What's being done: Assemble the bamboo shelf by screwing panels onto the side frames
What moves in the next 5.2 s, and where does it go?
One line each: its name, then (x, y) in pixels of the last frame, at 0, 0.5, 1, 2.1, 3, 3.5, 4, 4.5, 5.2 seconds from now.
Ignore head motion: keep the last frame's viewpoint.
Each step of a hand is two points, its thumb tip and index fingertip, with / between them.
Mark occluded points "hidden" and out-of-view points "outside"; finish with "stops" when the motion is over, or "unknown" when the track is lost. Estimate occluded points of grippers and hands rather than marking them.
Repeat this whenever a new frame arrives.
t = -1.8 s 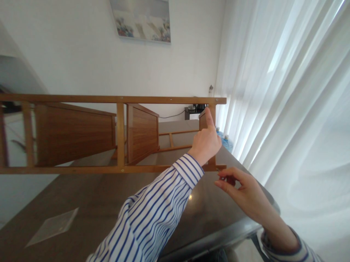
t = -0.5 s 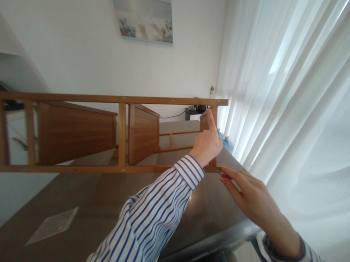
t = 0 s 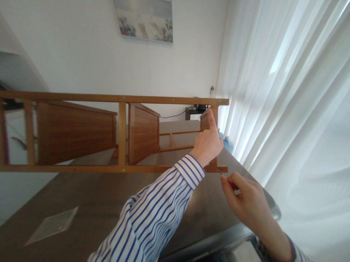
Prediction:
right hand: (223, 180)/(230, 193) (223, 184)/(218, 179) (222, 188)/(219, 181) (224, 184)/(216, 172) (222, 180)/(221, 179) (224, 180)/(219, 176) (230, 188)/(218, 178) (224, 182)/(221, 182) (225, 182)/(219, 174)

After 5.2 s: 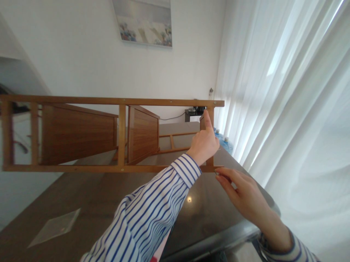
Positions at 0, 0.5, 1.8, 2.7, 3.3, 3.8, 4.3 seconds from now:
right hand: (220, 180)/(215, 172) (222, 181)/(218, 179) (213, 178)/(215, 179) (221, 181)/(214, 172) (219, 178)/(214, 177) (222, 178)/(220, 169) (218, 174)/(213, 166)

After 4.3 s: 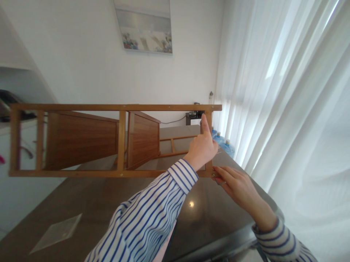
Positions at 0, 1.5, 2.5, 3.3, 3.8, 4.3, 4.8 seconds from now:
small metal hex key: (214, 177) (217, 182) (214, 180) (215, 180) (216, 181) (218, 184) (213, 180)
left hand: (212, 141)/(201, 116) (213, 156)/(203, 137) unknown
right hand: (217, 179)/(213, 170) (223, 186)/(219, 174) (215, 180)/(215, 181) (219, 185)/(221, 192) (222, 178)/(219, 180) (224, 191)/(219, 182) (221, 190)/(211, 186)

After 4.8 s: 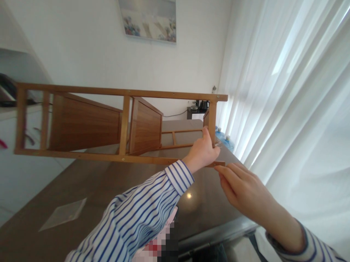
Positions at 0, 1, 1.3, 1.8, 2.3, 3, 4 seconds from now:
small metal hex key: (215, 168) (219, 175) (217, 173) (215, 171) (218, 173) (216, 169) (220, 172)
left hand: (216, 147)/(206, 128) (215, 148)/(207, 129) (215, 148)/(206, 129) (214, 148)/(207, 129) (215, 148)/(206, 130) (200, 168)/(190, 157) (196, 167)/(181, 166)
right hand: (223, 178)/(213, 174) (218, 183)/(212, 172) (215, 180)/(213, 176) (213, 175)/(214, 176) (219, 176)/(220, 164) (218, 169)/(218, 164) (218, 177)/(222, 174)

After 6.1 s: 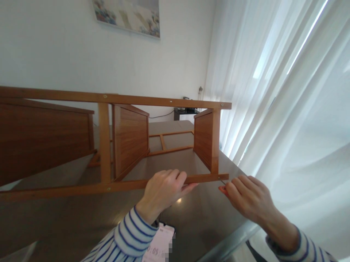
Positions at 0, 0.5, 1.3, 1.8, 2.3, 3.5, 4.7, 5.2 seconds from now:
right hand: (221, 189)/(232, 197) (220, 194)/(230, 195) (221, 191)/(231, 197) (221, 194)/(233, 198) (220, 193)/(230, 197) (222, 191)/(230, 199) (224, 192)/(227, 194) (225, 196)/(220, 190)

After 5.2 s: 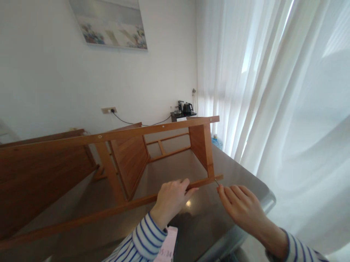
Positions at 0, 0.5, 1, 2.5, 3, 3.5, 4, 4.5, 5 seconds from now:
bamboo shelf: (125, 164) (132, 167) (131, 170) (145, 159) (145, 158) (146, 158) (145, 158) (147, 155) (149, 155)
small metal hex key: (218, 183) (229, 202) hidden (219, 154) (217, 154) (217, 154) (217, 152) stops
left hand: (196, 189)/(186, 191) (195, 191)/(189, 194) (193, 193)/(187, 195) (215, 153)/(213, 154) (215, 153)/(214, 152) (215, 153)/(214, 153) (215, 153)/(214, 153) (214, 155)/(209, 149) (214, 155)/(210, 151)
right hand: (225, 195)/(220, 190) (237, 212)/(233, 207) (238, 219)/(231, 213) (222, 163)/(220, 159) (223, 165)/(216, 161) (223, 165)/(219, 167) (219, 165)/(217, 161) (218, 162)/(216, 161) (217, 158)/(214, 157)

